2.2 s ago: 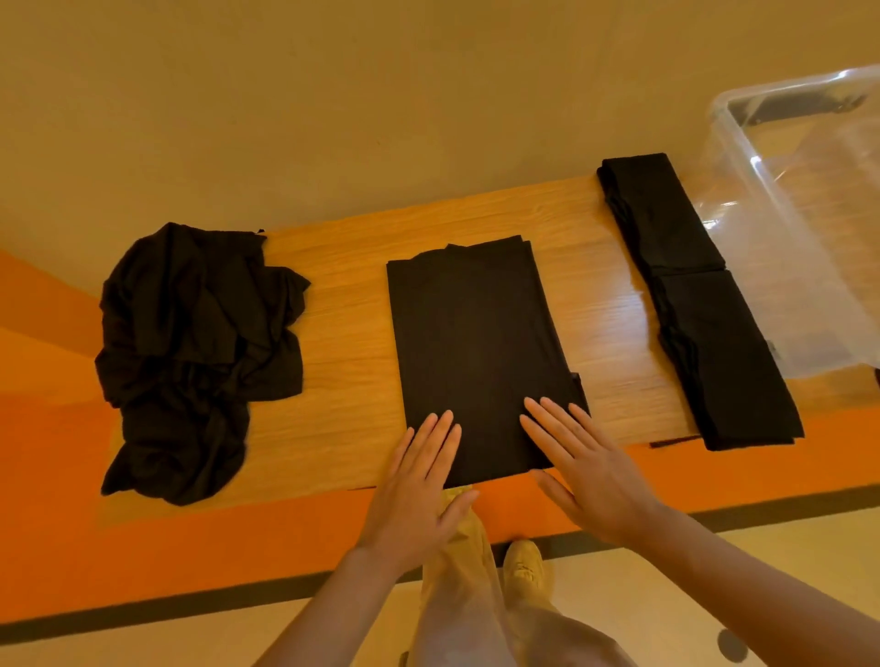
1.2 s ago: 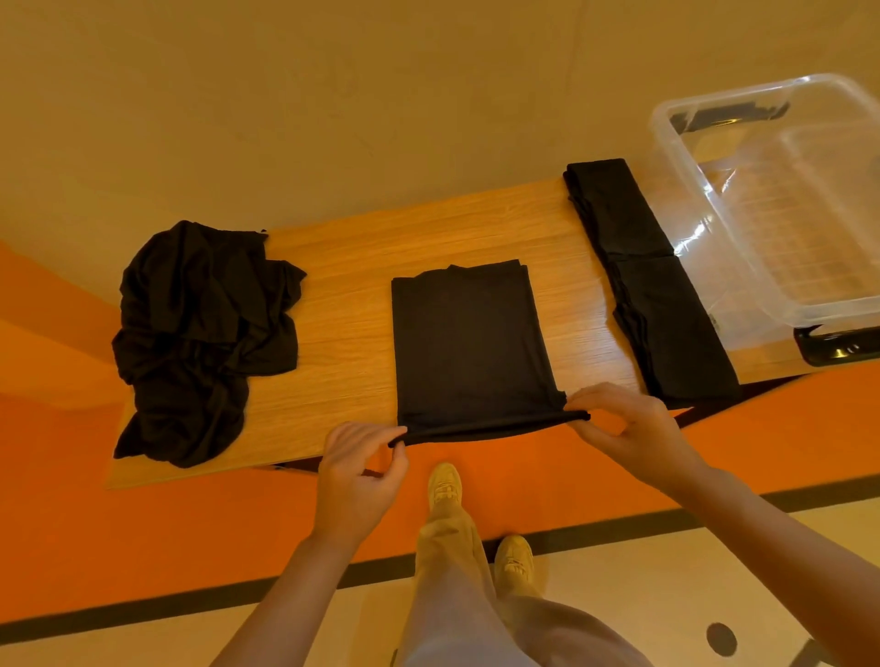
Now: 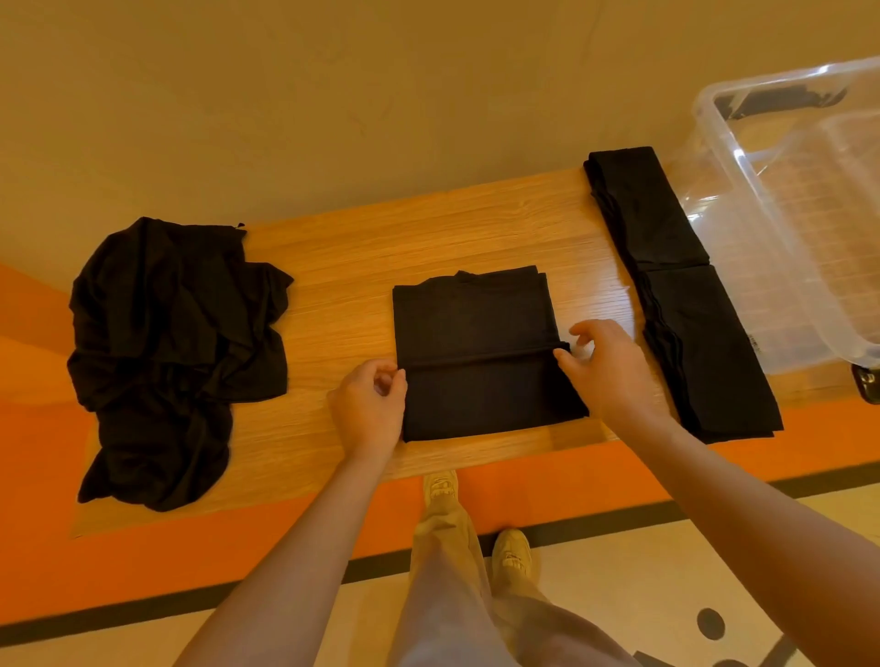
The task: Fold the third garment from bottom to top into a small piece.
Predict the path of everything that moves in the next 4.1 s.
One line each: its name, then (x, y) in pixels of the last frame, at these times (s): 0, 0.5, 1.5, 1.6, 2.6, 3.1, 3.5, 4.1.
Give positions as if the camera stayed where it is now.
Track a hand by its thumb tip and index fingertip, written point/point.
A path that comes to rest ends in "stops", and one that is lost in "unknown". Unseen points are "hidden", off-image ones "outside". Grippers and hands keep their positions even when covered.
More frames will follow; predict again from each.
black folded garment: (481, 358) (479, 353) (491, 367) (491, 363) (490, 389) (488, 386) (491, 395) (497, 399)
left hand: (399, 369)/(394, 367) (468, 427)/(442, 380) (422, 289)/(418, 288) (421, 282)/(418, 281) (420, 436)/(433, 419) (478, 376)/(466, 334) (471, 403)/(455, 358) (433, 373)/(432, 360)
right hand: (559, 347)/(574, 328) (524, 400)/(540, 348) (522, 280)/(524, 270) (521, 274)/(521, 262) (569, 412)/(555, 397) (495, 372)/(493, 339) (517, 398)/(526, 349) (554, 390)/(568, 348)

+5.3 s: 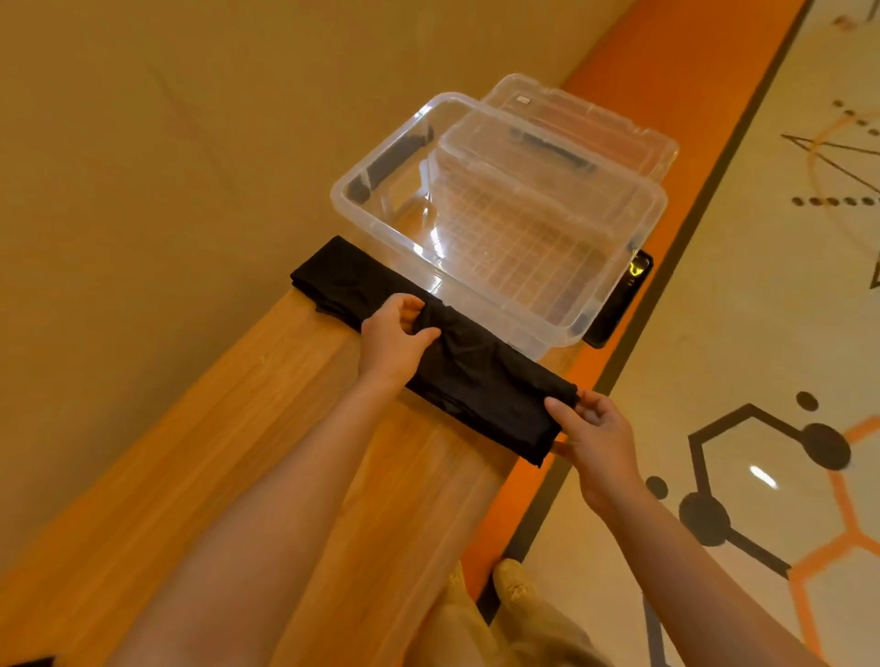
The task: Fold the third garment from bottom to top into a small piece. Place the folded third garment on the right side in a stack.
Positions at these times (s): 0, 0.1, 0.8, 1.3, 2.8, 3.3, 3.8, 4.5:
black folded garment: (488, 381) (491, 373) (491, 362) (497, 369) (434, 499) hidden hidden hidden
left hand: (436, 326)/(421, 299) (446, 316)/(432, 292) (485, 374)/(481, 335) (482, 388)/(470, 353) outside outside outside outside
right hand: (551, 400)/(564, 389) (552, 393)/(568, 383) (500, 403)/(507, 365) (504, 411)/(504, 374) outside outside outside outside

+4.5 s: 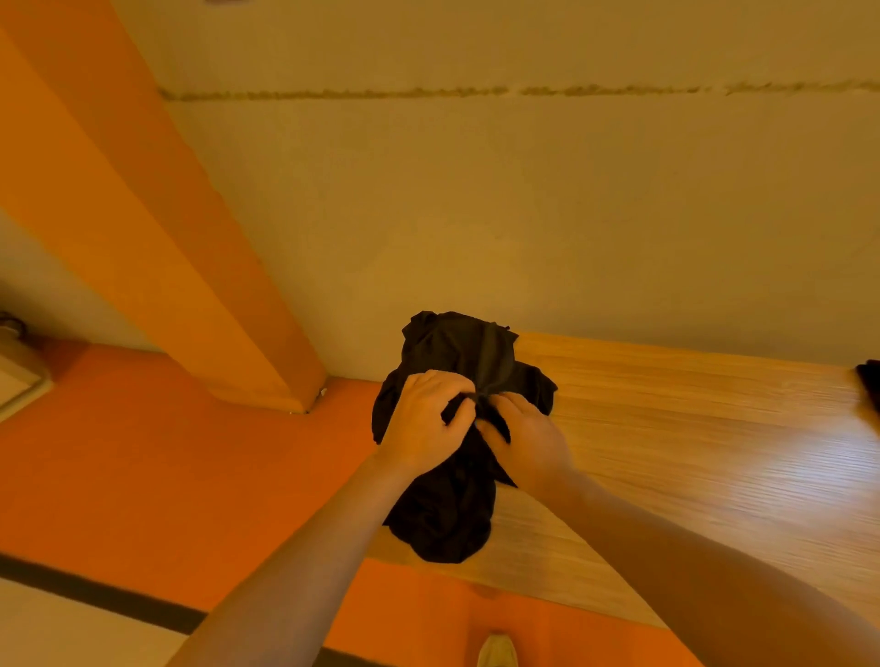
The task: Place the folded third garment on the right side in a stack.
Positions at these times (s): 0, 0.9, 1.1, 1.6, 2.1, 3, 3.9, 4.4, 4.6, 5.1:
black sleeveless top: (474, 378) (480, 370) (493, 364) (501, 368) (511, 364) (543, 353) (547, 392) (525, 401) (482, 370) (477, 398)
left hand: (470, 394)/(476, 391) (412, 348)/(420, 343) (401, 361)/(410, 358) (423, 329)/(435, 326) (478, 306)/(474, 321) (442, 319)/(457, 321) (528, 336)/(510, 297) (509, 285)/(517, 283) (385, 222)/(394, 222) (426, 295)/(423, 277)
right hand: (478, 419)/(485, 394) (542, 333)/(530, 331) (568, 304)/(544, 316) (574, 298)/(563, 291) (543, 283)/(533, 286) (606, 236)/(585, 240) (577, 287)/(549, 283) (528, 337)/(510, 311) (525, 363)/(517, 368) (515, 346)/(512, 337)

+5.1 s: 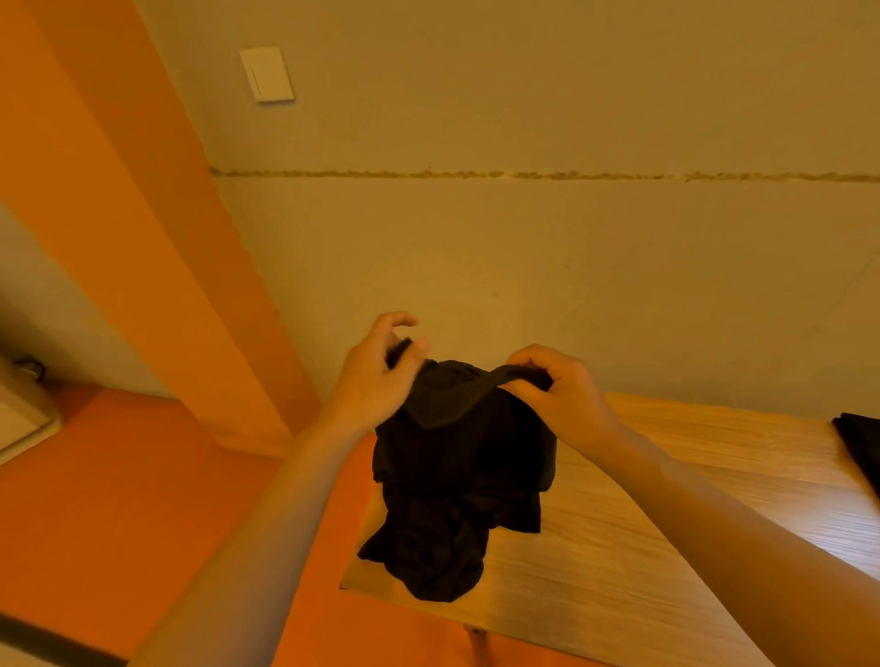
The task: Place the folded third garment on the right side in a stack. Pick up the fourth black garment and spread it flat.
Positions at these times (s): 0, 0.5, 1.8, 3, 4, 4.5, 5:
black sleeveless top: (470, 433) (473, 425) (451, 436) (740, 226) (818, 205) (851, 341) (767, 553)
left hand: (426, 334)/(423, 320) (442, 351)/(448, 360) (382, 342)/(400, 357) (791, 60)/(794, 51) (651, 78)/(645, 85) (616, 286)/(644, 273) (566, 620)/(577, 614)
right hand: (501, 381)/(498, 372) (502, 410)/(508, 402) (514, 341)/(505, 342) (815, 52)/(806, 60) outside outside outside

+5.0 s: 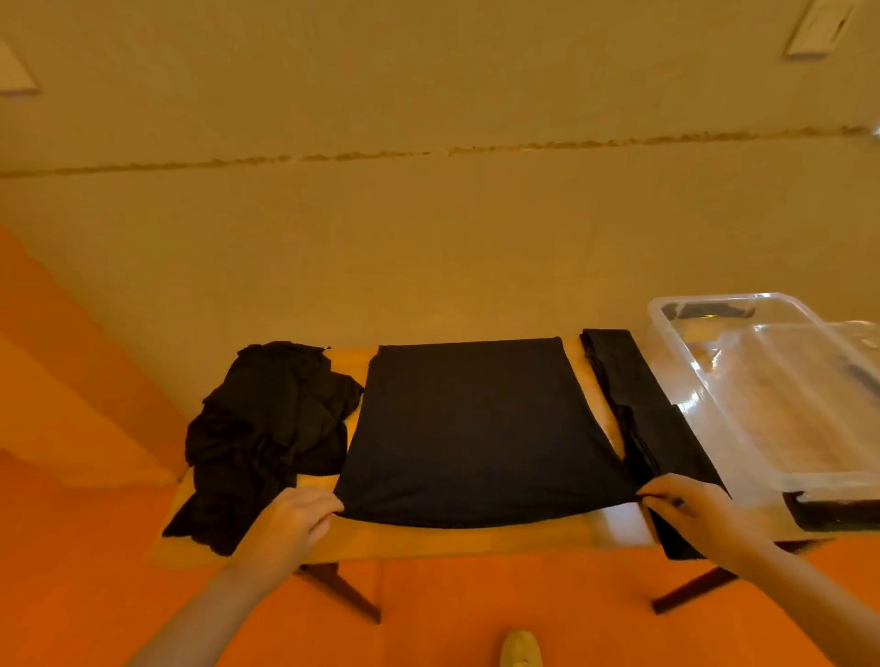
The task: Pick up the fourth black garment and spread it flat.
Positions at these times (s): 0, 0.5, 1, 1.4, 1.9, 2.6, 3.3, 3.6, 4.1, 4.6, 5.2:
black sleeveless top: (478, 433) (481, 455) (483, 446) (489, 443) (484, 444) (483, 451) (489, 447) (491, 447) (490, 447) (498, 447) (505, 462)
left hand: (331, 526)/(342, 519) (348, 591)/(365, 581) (427, 442)/(412, 409) (419, 456)/(395, 429) (413, 373)/(394, 352) (441, 446)/(436, 421) (410, 583)/(419, 524) (383, 565)/(393, 536) (349, 569)/(355, 550) (344, 565)/(345, 547) (336, 600)/(347, 573)
right hand: (657, 512)/(640, 502) (635, 562)/(623, 552) (535, 440)/(539, 410) (560, 446)/(567, 416) (532, 368)/(547, 346) (521, 455)/(515, 424) (577, 578)/(556, 519) (633, 570)/(583, 512) (666, 592)/(627, 546) (660, 539)/(644, 533) (692, 568)/(673, 546)

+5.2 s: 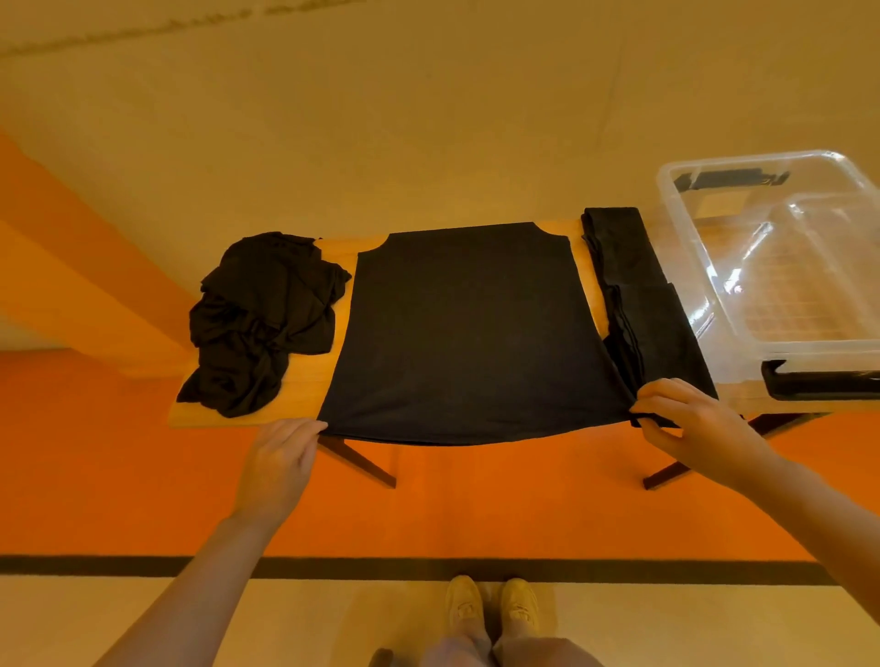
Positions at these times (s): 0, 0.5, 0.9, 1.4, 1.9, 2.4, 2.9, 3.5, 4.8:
black sleeveless top: (470, 337) (463, 337) (448, 300) (452, 271) (451, 277) (455, 286) (462, 332) (461, 343) (462, 341)
left hand: (315, 450)/(323, 430) (287, 439)/(296, 424) (301, 299)/(307, 291) (345, 213)/(346, 217) (401, 241)/(398, 228) (402, 284)/(396, 266) (390, 354)/(382, 334) (376, 398)/(363, 372) (411, 277)/(403, 260)
right hand: (647, 433)/(631, 413) (650, 412)/(638, 400) (610, 270)/(603, 266) (569, 195)/(569, 203) (514, 240)/(518, 228) (501, 274)/(512, 255) (532, 350)/(540, 324) (551, 398)/(558, 369) (514, 267)/(525, 247)

